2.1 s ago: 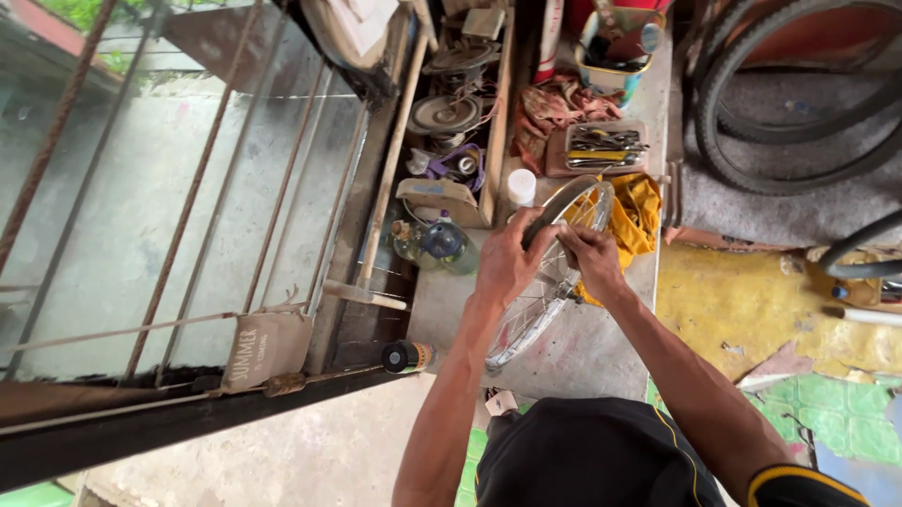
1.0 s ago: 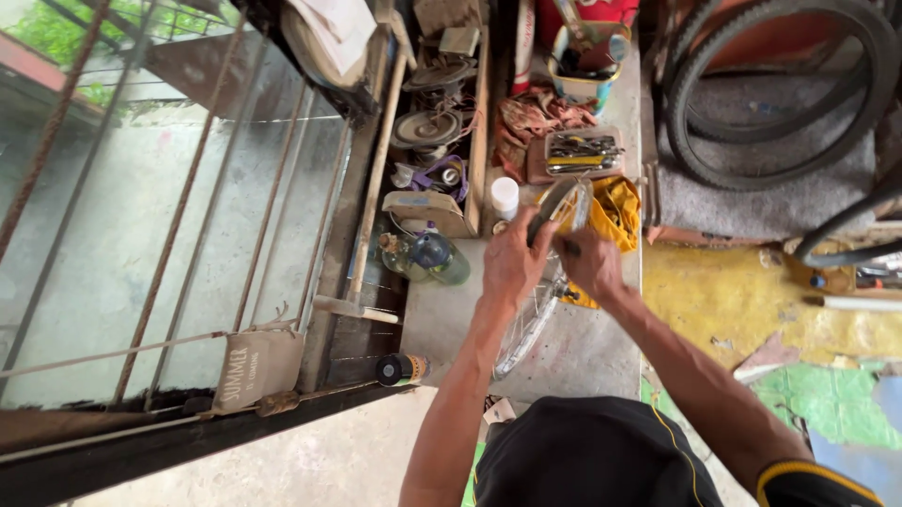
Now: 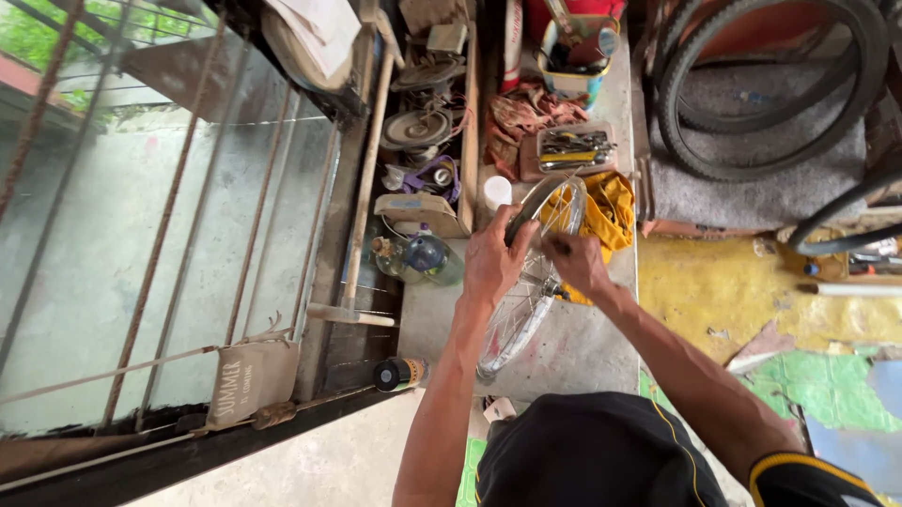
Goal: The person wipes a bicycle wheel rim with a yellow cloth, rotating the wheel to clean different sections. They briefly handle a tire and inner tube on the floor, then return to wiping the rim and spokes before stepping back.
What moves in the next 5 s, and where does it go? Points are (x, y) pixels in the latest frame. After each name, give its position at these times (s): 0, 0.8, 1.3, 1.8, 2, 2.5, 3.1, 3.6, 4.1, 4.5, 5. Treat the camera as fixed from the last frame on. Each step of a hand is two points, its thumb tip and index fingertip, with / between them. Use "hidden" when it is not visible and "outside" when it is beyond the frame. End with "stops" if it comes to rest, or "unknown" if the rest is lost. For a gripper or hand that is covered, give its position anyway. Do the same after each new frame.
right hand: (540, 242)/(545, 243) (542, 237)/(547, 237) (543, 239)/(546, 238) (543, 243)/(544, 243) (556, 247)/(556, 243) (550, 256)/(548, 251) (544, 238)/(540, 232) (547, 241)/(540, 238) (542, 242)/(537, 242) (545, 233)/(538, 226) (537, 261)/(531, 246)

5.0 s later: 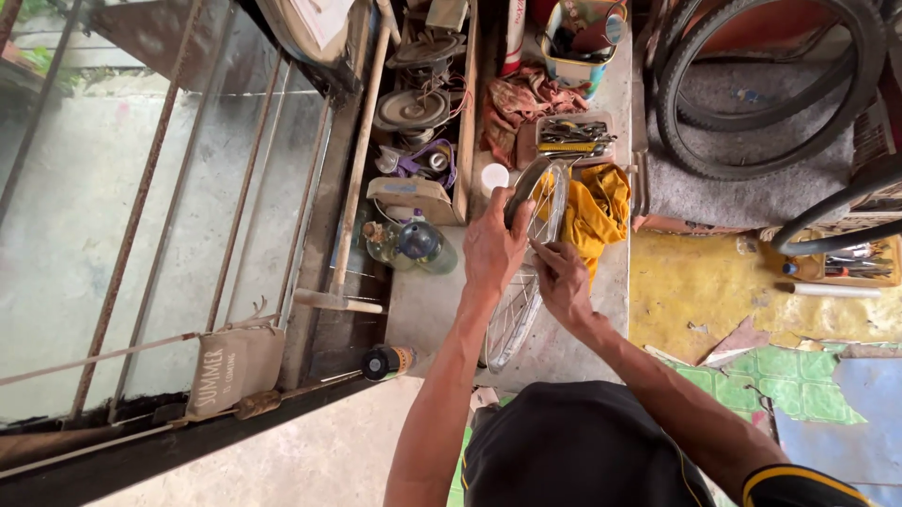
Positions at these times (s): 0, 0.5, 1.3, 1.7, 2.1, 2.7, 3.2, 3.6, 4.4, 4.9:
small strip of sandpaper: (537, 248) (536, 241) (529, 240) (532, 243) (539, 239) (537, 234) (521, 277) (529, 275) (523, 275) (532, 273)
left hand: (528, 203)/(513, 194) (512, 196)/(510, 188) (508, 198)/(505, 186) (520, 203)/(519, 192) (526, 203)/(526, 190) (520, 201)/(521, 184) (518, 197)/(519, 181) (526, 193)/(528, 178) (515, 194)/(516, 177) (516, 192)/(515, 177)
right hand: (537, 254)/(532, 239) (532, 249)/(528, 230) (532, 248)/(527, 234) (534, 249)/(528, 238) (545, 250)/(533, 240) (541, 251)/(536, 236) (522, 285)/(517, 275) (526, 288)/(522, 273) (527, 291)/(519, 271) (532, 288)/(525, 265)

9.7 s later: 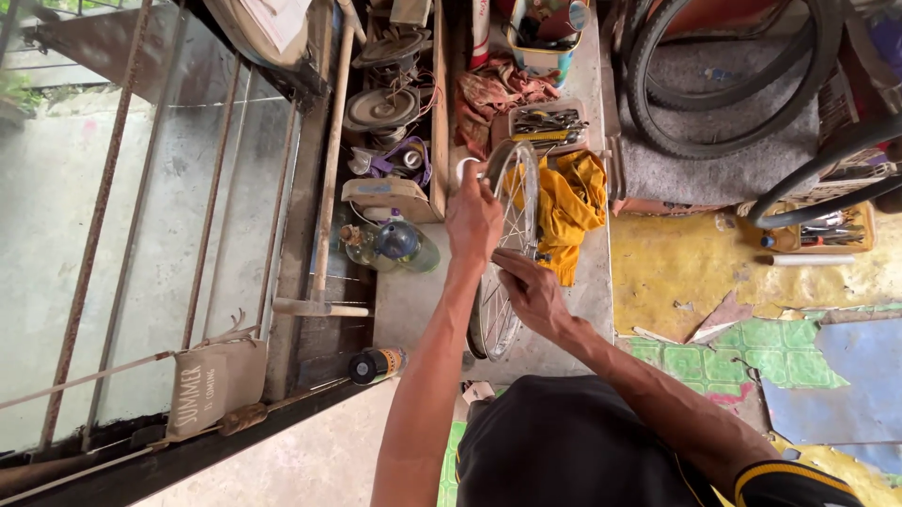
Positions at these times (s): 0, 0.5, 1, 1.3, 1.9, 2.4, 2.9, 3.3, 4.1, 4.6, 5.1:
silver spoked bicycle wheel: (503, 251) (517, 249) (518, 251) (518, 251) (512, 247) (511, 243) (517, 246) (521, 247) (524, 245) (525, 245) (514, 259)
small strip of sandpaper: (498, 258) (511, 263) (517, 266) (514, 272) (510, 260) (518, 260) (516, 261) (522, 265) (509, 258) (506, 259) (581, 257)
left hand: (488, 192)/(486, 169) (510, 188)/(512, 167) (512, 191)/(511, 170) (512, 190)/(509, 166) (499, 184)/(498, 165) (500, 185)/(497, 162) (511, 184)/(512, 162) (515, 188)/(515, 165) (506, 181)/(509, 164) (507, 179)/(509, 165) (503, 194)/(493, 182)
right hand: (509, 274)/(501, 264) (517, 273)/(506, 264) (519, 274)/(507, 263) (517, 277)/(508, 271) (513, 277)/(504, 257) (518, 273)/(508, 250) (519, 270)/(510, 261) (519, 271)/(506, 260) (519, 267)/(510, 255) (518, 270)/(512, 254) (586, 260)/(580, 248)

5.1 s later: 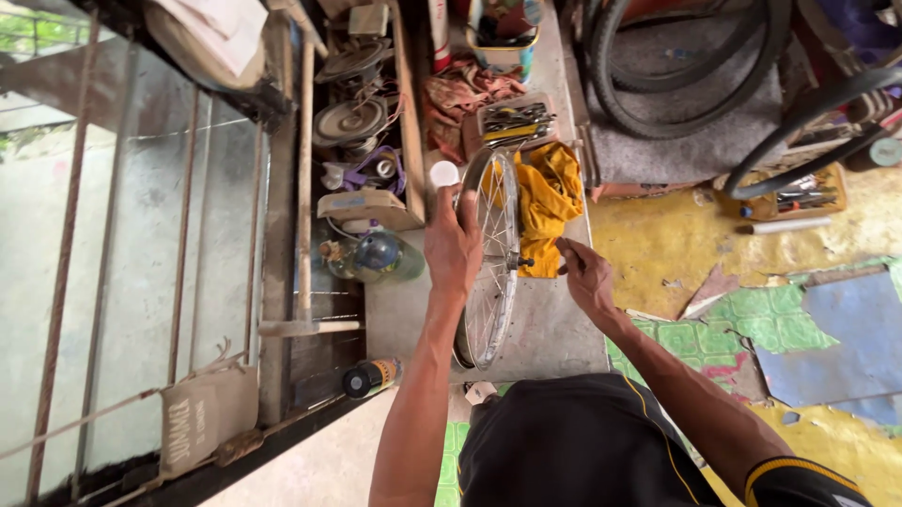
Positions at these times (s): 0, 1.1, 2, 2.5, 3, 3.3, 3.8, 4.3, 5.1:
silver spoked bicycle wheel: (488, 259) (465, 267) (478, 247) (443, 246) (430, 244) (426, 245) (411, 244) stops
small strip of sandpaper: (562, 248) (537, 299) stops
left hand: (471, 196)/(461, 185) (406, 259)/(389, 239) (480, 186)/(456, 166) (389, 187)/(384, 181) (385, 207)/(380, 199) (411, 193)/(389, 181) (679, 236)/(666, 205) (871, 270)/(853, 241) outside
right hand: (564, 251)/(557, 239) (544, 286)/(548, 269) (647, 285)/(652, 270) (671, 329)/(681, 319) (661, 343)/(671, 336) (683, 354)/(690, 349) (840, 359)/(835, 350) outside outside

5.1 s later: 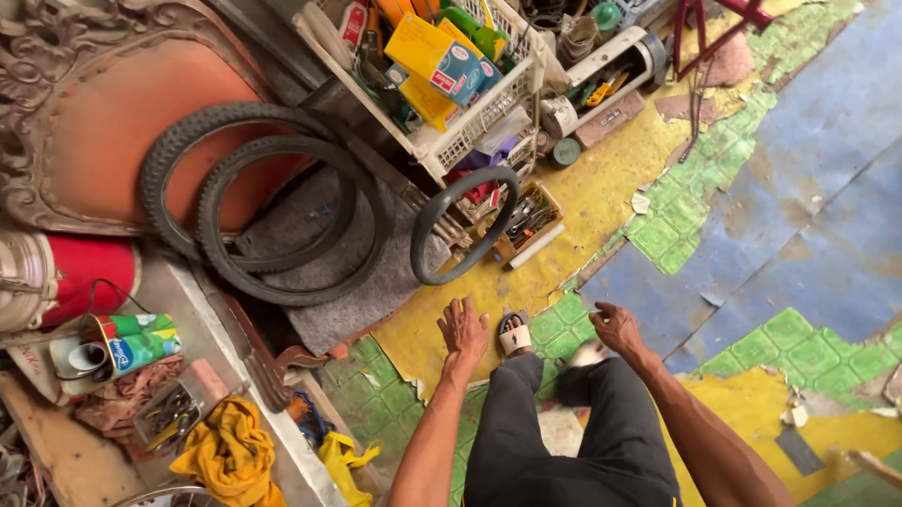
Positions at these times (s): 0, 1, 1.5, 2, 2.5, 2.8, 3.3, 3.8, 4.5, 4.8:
short white plastic pipe: (537, 245) (537, 245) (537, 245) (537, 247) (540, 227) (521, 199) (518, 204) (597, 143) (598, 112) (598, 112)
left hand: (489, 311)/(469, 294) (536, 289)/(511, 285) (525, 261)/(499, 262) (524, 249)/(502, 250) (491, 263)/(478, 264) (500, 259)/(484, 262) (520, 248)/(504, 249) (527, 243)/(504, 244) (526, 240)/(501, 243) (518, 239)/(494, 244)
right hand: (582, 304)/(589, 291) (596, 245)/(591, 230) (550, 237)/(551, 217) (542, 230)/(550, 222) (557, 212)/(550, 210) (546, 198)/(550, 196) (539, 203)/(535, 189) (612, 160)/(619, 158) (563, 188)/(550, 198) (544, 209)/(551, 202)

